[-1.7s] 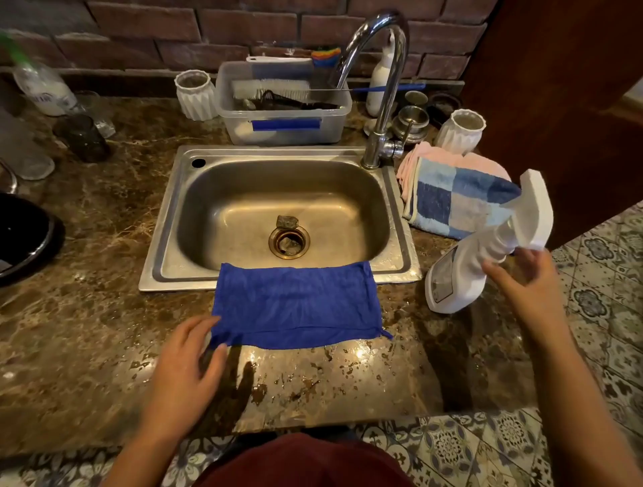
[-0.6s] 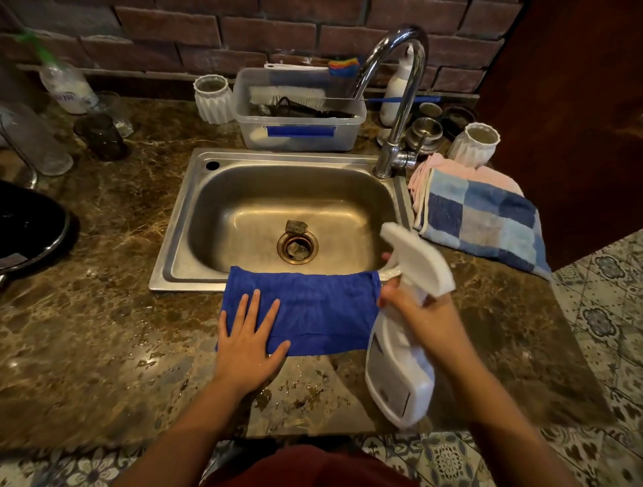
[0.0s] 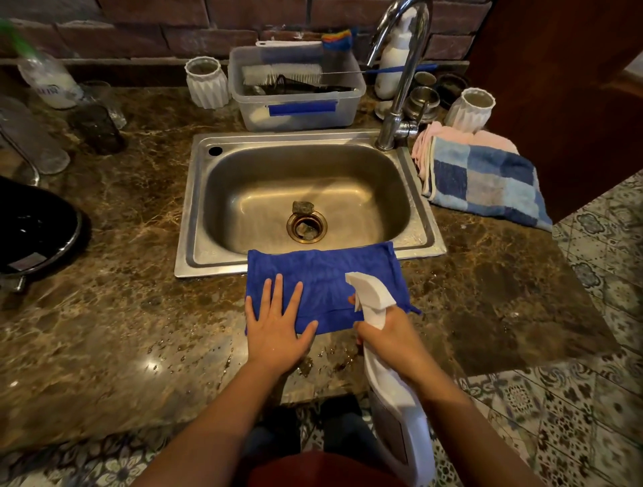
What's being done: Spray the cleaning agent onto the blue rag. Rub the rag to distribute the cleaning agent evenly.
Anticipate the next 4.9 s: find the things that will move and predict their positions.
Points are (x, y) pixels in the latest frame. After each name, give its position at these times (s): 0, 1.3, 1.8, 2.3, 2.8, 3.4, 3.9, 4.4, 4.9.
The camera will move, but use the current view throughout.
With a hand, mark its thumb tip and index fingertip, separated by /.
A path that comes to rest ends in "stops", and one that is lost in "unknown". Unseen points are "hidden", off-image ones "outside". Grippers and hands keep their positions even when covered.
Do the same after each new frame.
white spray bottle: (394, 397) (383, 379) (415, 355) (498, 244) (497, 230) (512, 221) stops
blue rag: (323, 288) (323, 288) (323, 288) (323, 288) (323, 288) (323, 288) (324, 295) (338, 203) (352, 194)
left hand: (315, 318)/(297, 279) (312, 319)/(295, 280) (313, 320)/(295, 280) (316, 320)/(295, 281) (322, 318)/(296, 279) (307, 301)/(287, 273) (288, 283)/(281, 273) (331, 184)/(348, 181) (367, 163)/(357, 145)
right hand: (355, 324)/(346, 300) (349, 294)/(354, 302) (391, 266)/(394, 264) (506, 178)/(507, 176) (502, 197)/(507, 196) (428, 268)/(452, 247) (359, 274)/(358, 264) (333, 174)/(329, 165) (362, 145)/(342, 152)

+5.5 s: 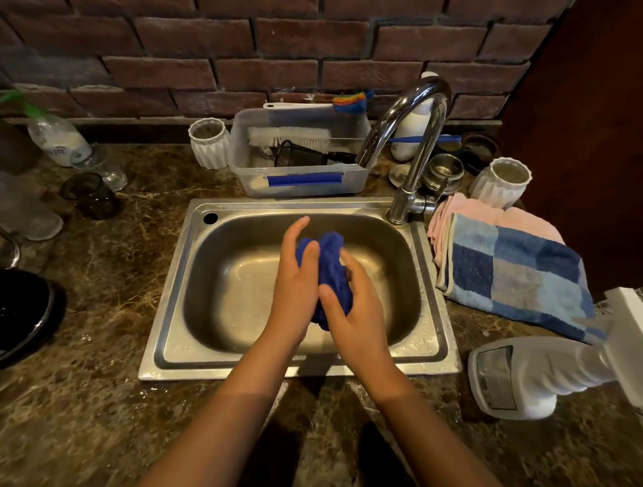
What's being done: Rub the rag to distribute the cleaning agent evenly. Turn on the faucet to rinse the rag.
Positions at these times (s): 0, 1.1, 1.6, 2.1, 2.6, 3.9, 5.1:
blue rag: (330, 273) (348, 260) (345, 259) (335, 259) (343, 260) (344, 256) (348, 254)
chrome faucet handle: (437, 197) (437, 197) (437, 197) (437, 196) (436, 199) (438, 196) (431, 183)
left hand: (313, 240)/(324, 231) (337, 225)/(341, 244) (343, 225)/(351, 220) (325, 230)/(336, 227) (334, 230)/(340, 221) (329, 225)/(334, 220) (339, 219)/(345, 215)
right hand: (317, 280)/(325, 249) (350, 227)/(333, 254) (353, 219)/(343, 218) (427, 197)/(448, 177) (443, 184)/(444, 190) (444, 184)/(449, 189) (348, 207)/(338, 208)

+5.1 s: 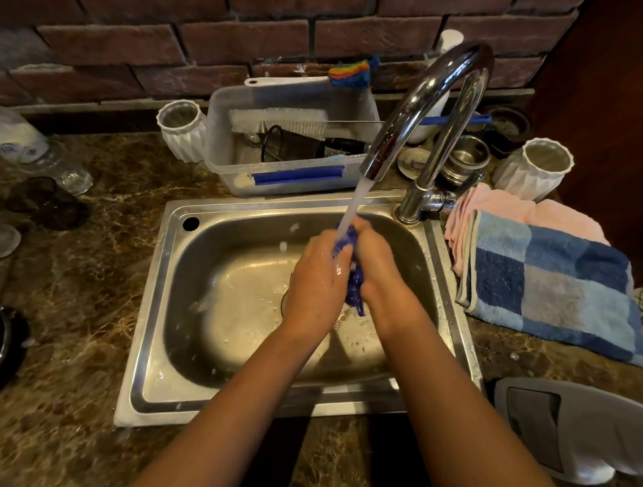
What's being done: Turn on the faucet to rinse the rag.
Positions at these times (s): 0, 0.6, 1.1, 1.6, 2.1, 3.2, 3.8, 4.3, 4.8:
blue rag: (352, 269) (333, 255) (320, 238) (346, 295) (339, 247) (335, 308) (344, 272) (325, 254) (341, 261)
left hand: (340, 238)/(347, 231) (349, 240)/(343, 235) (307, 214)/(328, 216) (330, 225)/(347, 237) (359, 245)/(351, 217) (335, 220)/(345, 231) (318, 277)/(323, 259) (321, 226)/(316, 215) (329, 229)/(342, 238)
right hand: (351, 218)/(338, 219) (342, 228)/(318, 240) (316, 251)/(323, 203) (326, 209)/(319, 221) (354, 220)/(321, 222) (342, 214)/(328, 222) (392, 222)/(388, 214) (335, 229)/(331, 211) (332, 227)/(335, 232)

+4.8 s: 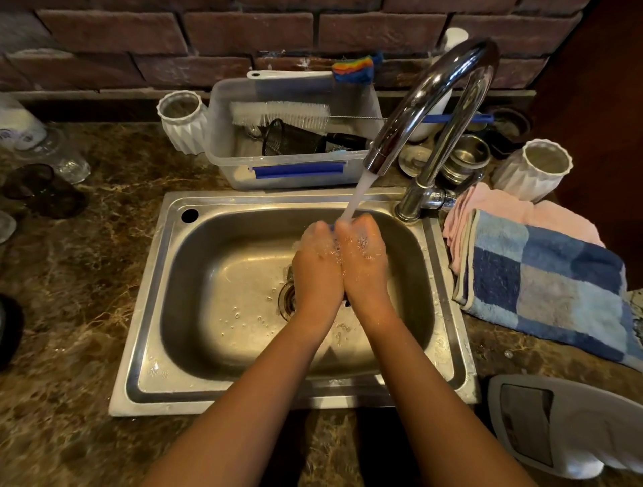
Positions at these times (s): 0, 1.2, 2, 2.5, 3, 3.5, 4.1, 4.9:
blue rag: (342, 256) (335, 241) (334, 253) (315, 233) (333, 241) (336, 247) (339, 254) (338, 235)
left hand: (330, 223)/(342, 233) (355, 233)/(345, 205) (311, 214)/(327, 207) (329, 218)/(340, 229) (318, 221)/(324, 205) (329, 215)/(337, 226) (311, 210)/(324, 209) (319, 211)/(329, 214)
right hand: (333, 221)/(336, 226) (347, 211)/(328, 215) (356, 221)/(333, 223) (334, 231)/(332, 234) (364, 235)/(341, 229) (342, 218)/(326, 222) (361, 227)/(349, 211) (327, 219)/(338, 202)

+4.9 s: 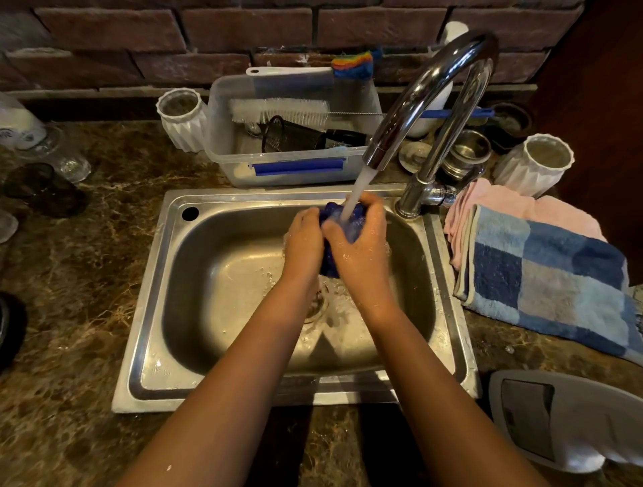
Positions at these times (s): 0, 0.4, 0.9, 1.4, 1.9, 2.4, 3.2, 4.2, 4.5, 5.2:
blue rag: (338, 231) (332, 228) (337, 238) (330, 238) (323, 223) (339, 258) (333, 245) (328, 254) (328, 243) (326, 235)
left hand: (318, 207)/(329, 210) (341, 211)/(344, 212) (328, 210)/(337, 217) (314, 228)/(312, 223) (345, 225)/(331, 194) (337, 209)/(343, 224) (321, 224)/(318, 216) (321, 206)/(332, 217) (323, 218)/(315, 220) (342, 219)/(341, 223)
right hand: (327, 214)/(337, 198) (336, 223)/(329, 223) (333, 223)/(341, 215) (332, 235)/(344, 213) (341, 216)/(323, 212) (345, 212)/(329, 223) (347, 237)/(344, 220) (345, 220)/(334, 221) (341, 220)/(346, 211) (342, 216)/(327, 220)

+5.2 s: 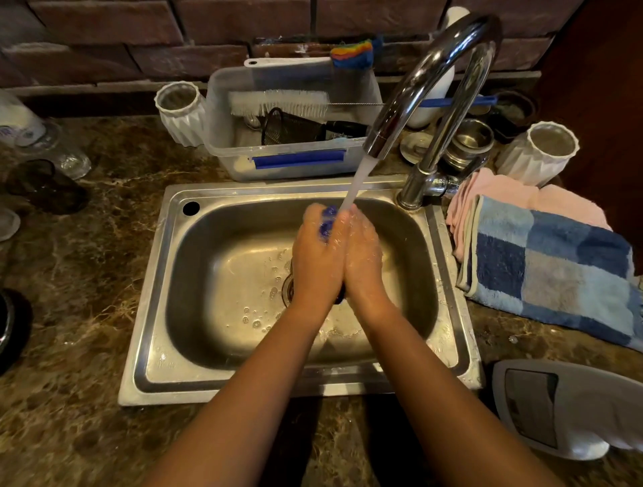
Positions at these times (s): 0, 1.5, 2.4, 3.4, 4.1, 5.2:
blue rag: (328, 227) (318, 251) (326, 261) (328, 256) (326, 243) (331, 276)
left hand: (343, 210)/(342, 214) (311, 214)/(316, 222) (328, 209)/(339, 215) (320, 211)/(331, 215) (308, 209)/(336, 212) (331, 215)/(341, 226)
right hand: (343, 207)/(328, 212) (321, 206)/(326, 212) (330, 198)/(326, 207) (330, 215)/(331, 214) (326, 224)/(334, 203) (351, 205)/(333, 219)

